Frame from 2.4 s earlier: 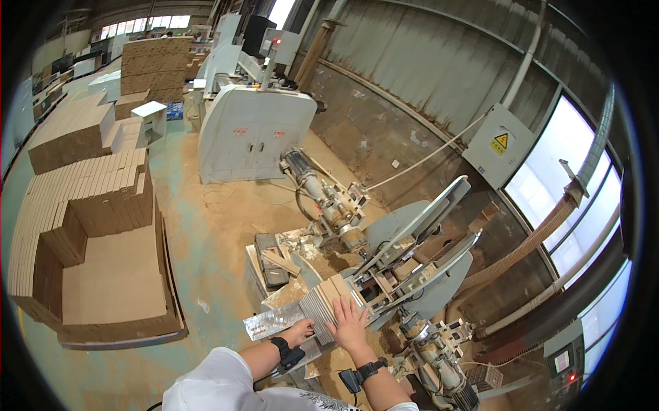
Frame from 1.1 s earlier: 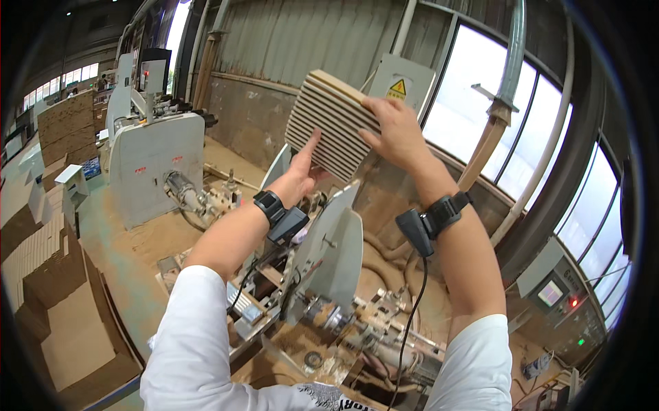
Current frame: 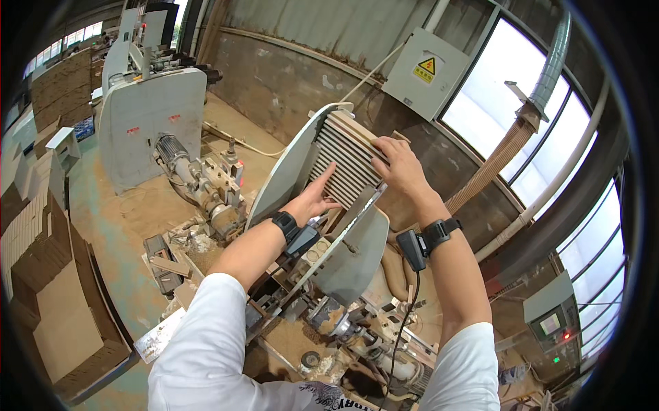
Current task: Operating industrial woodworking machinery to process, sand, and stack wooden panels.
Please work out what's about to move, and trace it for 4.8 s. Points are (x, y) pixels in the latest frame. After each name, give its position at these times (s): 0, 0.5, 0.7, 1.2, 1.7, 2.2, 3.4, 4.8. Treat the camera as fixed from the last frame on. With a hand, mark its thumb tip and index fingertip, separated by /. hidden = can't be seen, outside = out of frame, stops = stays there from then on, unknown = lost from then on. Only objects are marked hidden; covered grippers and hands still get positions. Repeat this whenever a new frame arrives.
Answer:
stack of short wooden slats: (348, 159) (322, 206) (318, 219) (310, 235) stops
second stack of short wooden slats: hidden (199, 313) (199, 313) (199, 313) (199, 313) (197, 316) (183, 294) (326, 193)
left hand: (334, 161)/(341, 172) (308, 221)/(311, 224) (301, 232)/(304, 235) (293, 249)/(291, 253) (247, 207)/(246, 210) (207, 335)/(199, 339) (192, 293)/(209, 289) (317, 196)/(323, 203)
right hand: (378, 160)/(379, 140) (336, 221)/(338, 202) (335, 220)/(338, 201) (335, 219)/(340, 204) (293, 301)/(294, 285) (208, 321)/(215, 306) (219, 312)/(201, 269) (341, 186)/(344, 157)

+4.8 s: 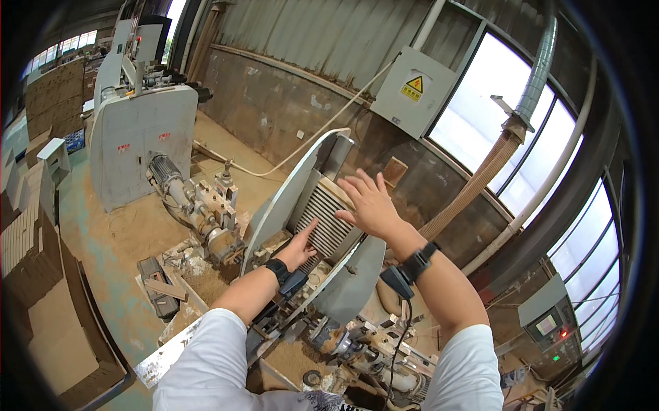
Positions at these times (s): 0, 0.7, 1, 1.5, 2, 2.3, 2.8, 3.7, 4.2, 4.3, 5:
left hand: (315, 220)/(320, 226) (287, 271)/(287, 276) (295, 272)/(294, 271) (310, 240)/(306, 243) (232, 261)/(225, 251) (268, 366)/(267, 366) outside outside outside outside outside
right hand: (341, 211)/(344, 183) (340, 226)/(340, 223) (340, 226)/(340, 224) (350, 241)/(348, 231) (494, 347)/(495, 340) (531, 354)/(532, 352) (535, 328)/(534, 332) (534, 340)/(533, 341) (537, 343)/(538, 338) (528, 360)/(527, 352) (347, 408)/(336, 398)

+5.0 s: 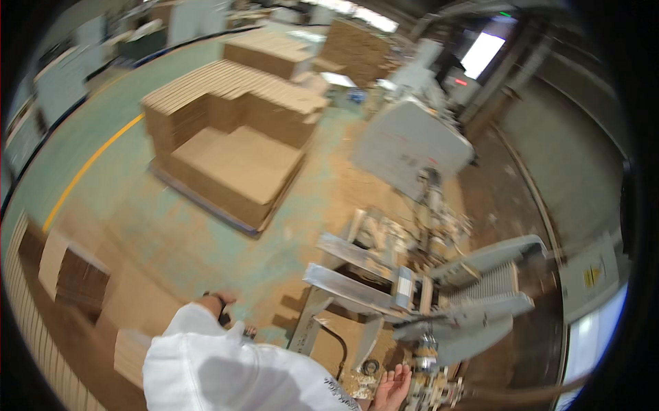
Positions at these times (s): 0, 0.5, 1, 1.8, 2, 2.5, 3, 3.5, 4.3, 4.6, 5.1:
left hand: (241, 301)/(239, 296) (216, 313)/(215, 316) (198, 337)/(197, 338) (239, 218)/(235, 221) (211, 202)/(206, 206) (226, 191)/(224, 198) (334, 154)/(332, 157) (351, 134)/(350, 137) (346, 94)/(344, 96) (343, 95)/(344, 97) (346, 80)/(345, 83)
right hand: (409, 376)/(408, 368) (368, 269)/(359, 264) (342, 278)/(335, 276) (332, 231)/(327, 227) (318, 184)/(311, 181) (376, 177)/(372, 174) (409, 205)/(404, 201) (408, 149)/(403, 145) (385, 98)/(381, 96) (370, 103)/(368, 105) (371, 92)/(370, 94)

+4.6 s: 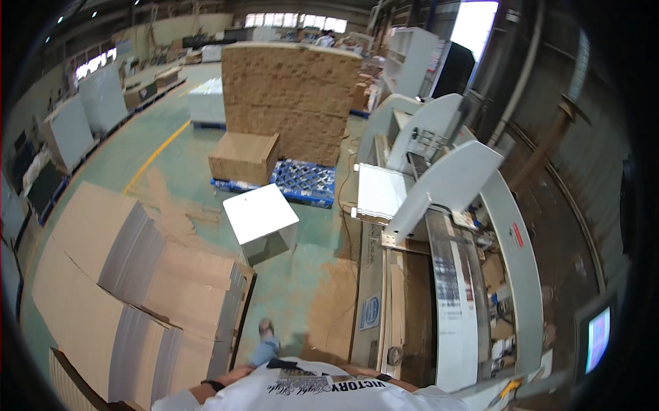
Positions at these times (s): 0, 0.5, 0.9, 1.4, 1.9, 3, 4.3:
bundle of long white-edged boards: (364, 190) (364, 190) (364, 190) (363, 192) (365, 192) (343, 183) (353, 199)
left hand: (255, 380)/(261, 378) (259, 275)/(259, 280) (314, 194)/(315, 195) (366, 174)/(370, 174) (366, 173)/(373, 169) (337, 187)/(337, 189) (314, 175)/(319, 173)
right hand: (335, 374)/(332, 372) (337, 294)/(335, 294) (370, 234)/(366, 244) (369, 224)/(374, 234) (367, 226)/(374, 234) (337, 195)/(333, 202) (342, 215)/(358, 209)

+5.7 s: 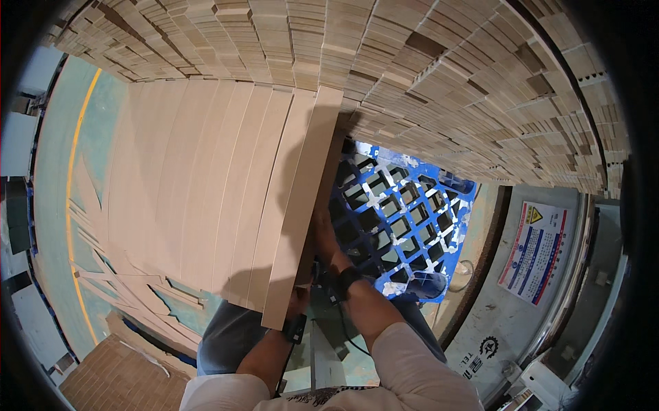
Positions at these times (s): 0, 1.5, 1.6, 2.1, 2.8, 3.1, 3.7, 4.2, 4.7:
left hand: (286, 280)/(293, 276) (324, 305)/(320, 290) (325, 304)/(322, 286) (333, 289)/(330, 276) (501, 405)/(504, 397) (530, 402)/(532, 389) (529, 393)/(532, 379) outside outside
right hand: (319, 210)/(317, 206) (326, 250)/(327, 235) (322, 231)/(324, 219) (315, 222)/(333, 212) outside outside outside outside outside

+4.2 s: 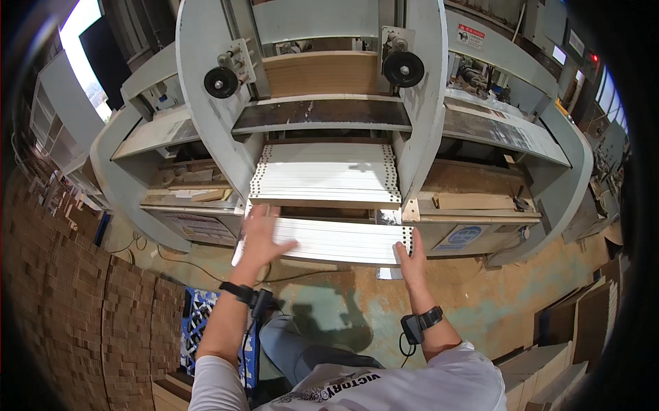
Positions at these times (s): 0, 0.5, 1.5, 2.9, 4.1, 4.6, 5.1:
second bundle of long white-edged boards: (329, 240) (314, 276) (336, 241) (187, 344) (183, 397) (182, 390) (182, 390)
left hand: (293, 243)/(277, 211) (322, 296)/(324, 248) (299, 321)/(290, 300) (290, 366)/(288, 354) (243, 403)/(240, 399) (226, 347)/(234, 342) (251, 190)/(254, 186)
right hand: (399, 244)/(415, 230) (406, 256)/(416, 235) (384, 276)/(376, 233) (216, 331)/(213, 323) (188, 392)/(195, 387) (255, 301)/(257, 298) (376, 269)/(375, 251)

